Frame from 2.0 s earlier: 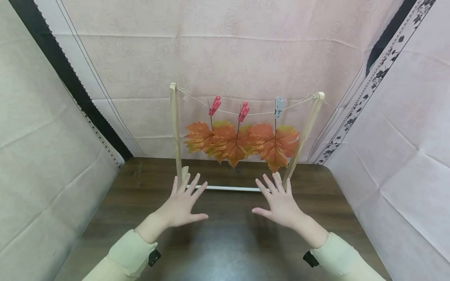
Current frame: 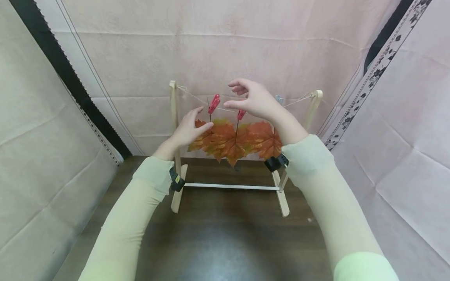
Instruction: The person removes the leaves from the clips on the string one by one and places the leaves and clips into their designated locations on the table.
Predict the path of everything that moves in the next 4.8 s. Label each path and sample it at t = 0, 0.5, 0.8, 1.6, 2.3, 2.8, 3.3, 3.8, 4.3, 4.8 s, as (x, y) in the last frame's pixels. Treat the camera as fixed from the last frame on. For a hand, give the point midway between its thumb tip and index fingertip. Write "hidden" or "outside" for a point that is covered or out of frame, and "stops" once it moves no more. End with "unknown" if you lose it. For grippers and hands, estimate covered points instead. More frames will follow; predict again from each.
orange maple leaf: (207, 137) (207, 137) (208, 138) (206, 142) (198, 144) (196, 145) (186, 150) (173, 163) (169, 183) (163, 208)
red clothespin: (214, 104) (214, 104) (214, 104) (213, 103) (213, 98) (219, 91) (231, 88) (249, 108) (269, 136) (276, 172)
left hand: (207, 115) (211, 122) (211, 125) (207, 125) (202, 126) (200, 128) (188, 133) (176, 148) (173, 167) (170, 192)
right hand: (225, 95) (212, 95) (212, 100) (213, 97) (216, 92) (223, 86) (236, 85) (253, 104) (272, 135) (280, 173)

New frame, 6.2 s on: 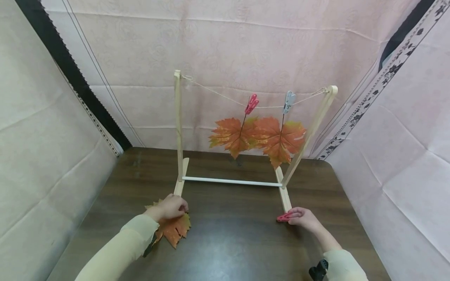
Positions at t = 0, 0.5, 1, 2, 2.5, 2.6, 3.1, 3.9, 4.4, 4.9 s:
orange maple leaf: (171, 227) (170, 229) (168, 231) (169, 237) stops
orange maple leaf: (236, 135) (236, 135) (236, 135) (236, 135) (236, 135) (236, 135) (236, 135) (240, 140) (241, 142) (243, 147)
left hand: (184, 212) (185, 214) (189, 209) (202, 152) (210, 133) (212, 130) (225, 120) (246, 123) (245, 126) (245, 127)
right hand: (287, 217) (290, 222) (293, 213) (291, 144) (281, 114) (278, 109) (262, 96) (251, 99) stops

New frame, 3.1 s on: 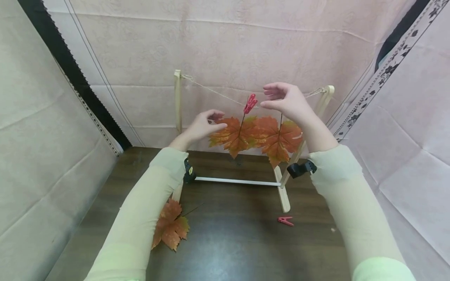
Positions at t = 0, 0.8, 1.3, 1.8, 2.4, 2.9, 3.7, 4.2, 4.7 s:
orange maple leaf: (236, 134) (239, 138) (240, 141) (241, 145) (238, 148) (233, 151) (211, 165) (195, 178) (177, 194)
red clothespin: (250, 104) (250, 105) (250, 106) (251, 104) (255, 95) (259, 92) (273, 115) (284, 146) (293, 172)
left hand: (224, 120) (245, 123) (244, 125) (244, 127) (243, 129) (238, 132) (217, 145) (202, 160) (186, 179)
right hand: (261, 95) (249, 99) (250, 100) (252, 98) (257, 89) (262, 86) (275, 111) (285, 144) (294, 174)

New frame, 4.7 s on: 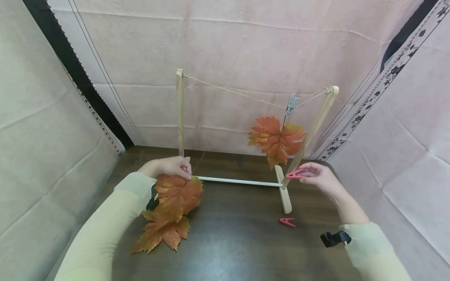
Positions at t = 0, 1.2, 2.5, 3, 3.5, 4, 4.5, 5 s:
orange maple leaf: (178, 194) (161, 217) (150, 215) stops
red clothespin: (295, 173) (294, 225) (291, 233) stops
left hand: (188, 179) (171, 201) (181, 191) (197, 169) (211, 155) (224, 145) (237, 136) (259, 120)
right hand: (296, 175) (295, 226) (301, 216) (307, 181) (312, 154) (311, 126) (307, 103) (299, 94)

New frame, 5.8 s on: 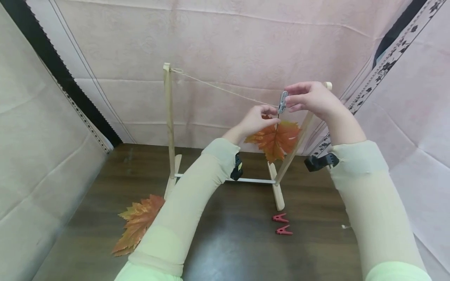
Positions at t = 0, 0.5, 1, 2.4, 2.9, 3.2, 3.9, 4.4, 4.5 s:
orange maple leaf: (275, 138) (275, 145) (272, 147) (254, 151) (237, 160) (228, 166) (202, 186) (176, 202) (170, 205)
light blue clothespin: (283, 102) (285, 103) (288, 100) (297, 79) (299, 101) (300, 120) (299, 160) (299, 179) (298, 183)
left hand: (278, 117) (279, 127) (276, 127) (260, 133) (243, 141) (235, 148) (213, 168) (189, 186) (184, 188)
right hand: (284, 94) (286, 95) (290, 91) (305, 72) (305, 94) (306, 116) (302, 157) (303, 178) (303, 182)

